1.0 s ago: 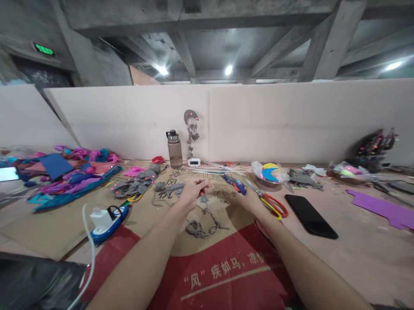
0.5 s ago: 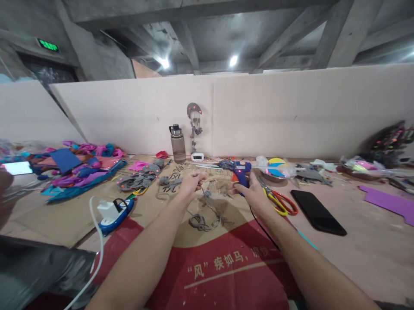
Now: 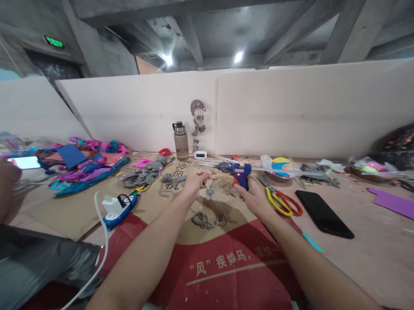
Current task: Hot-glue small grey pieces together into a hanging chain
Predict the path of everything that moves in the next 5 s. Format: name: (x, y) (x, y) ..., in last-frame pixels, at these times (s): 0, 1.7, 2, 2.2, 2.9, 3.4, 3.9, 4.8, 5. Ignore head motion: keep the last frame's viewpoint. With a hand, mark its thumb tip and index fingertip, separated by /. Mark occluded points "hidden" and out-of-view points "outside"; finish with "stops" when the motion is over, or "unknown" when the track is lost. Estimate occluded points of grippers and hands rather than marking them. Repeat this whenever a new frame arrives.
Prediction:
blue hot glue gun: (241, 174) (246, 177) (243, 181) (241, 186) stops
scissors with yellow and red handles: (279, 199) (279, 199) (279, 199) (279, 199) (271, 196) (295, 207) (339, 192) (236, 198) (237, 198)
right hand: (236, 183)/(236, 172) (240, 185)/(242, 182) (235, 183)/(240, 188) (240, 185)/(244, 189) (271, 193)/(275, 188) (299, 204)/(292, 188) (321, 191)/(326, 178) (240, 199)/(234, 188) (242, 199)/(233, 188)

